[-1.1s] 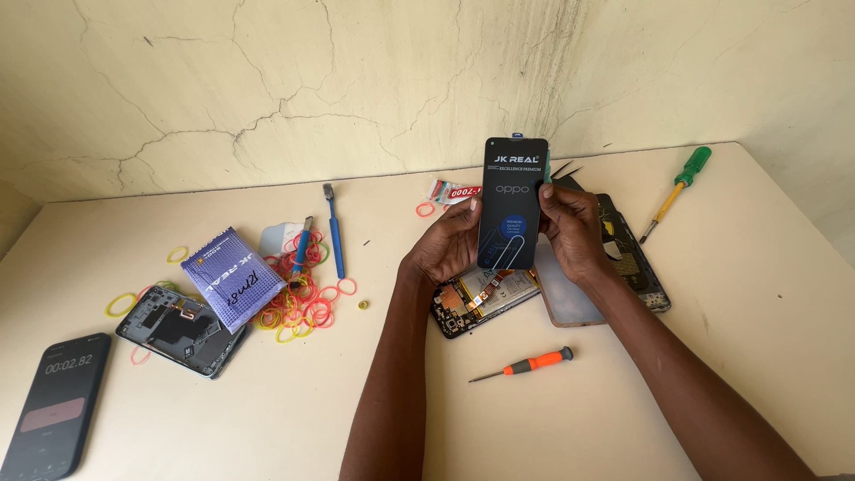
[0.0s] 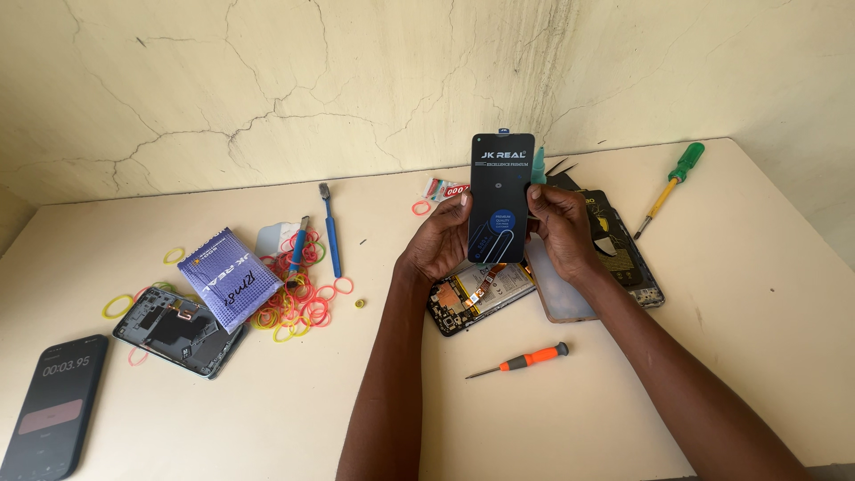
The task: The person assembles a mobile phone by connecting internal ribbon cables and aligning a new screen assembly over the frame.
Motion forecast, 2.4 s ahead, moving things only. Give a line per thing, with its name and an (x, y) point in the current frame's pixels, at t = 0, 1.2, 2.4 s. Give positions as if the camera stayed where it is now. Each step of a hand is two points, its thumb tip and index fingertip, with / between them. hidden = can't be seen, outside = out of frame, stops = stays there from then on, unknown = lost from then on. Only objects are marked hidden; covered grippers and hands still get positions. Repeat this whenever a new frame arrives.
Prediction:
right hand: (535, 190)/(523, 213) (532, 192)/(522, 208) (532, 182)/(525, 184)

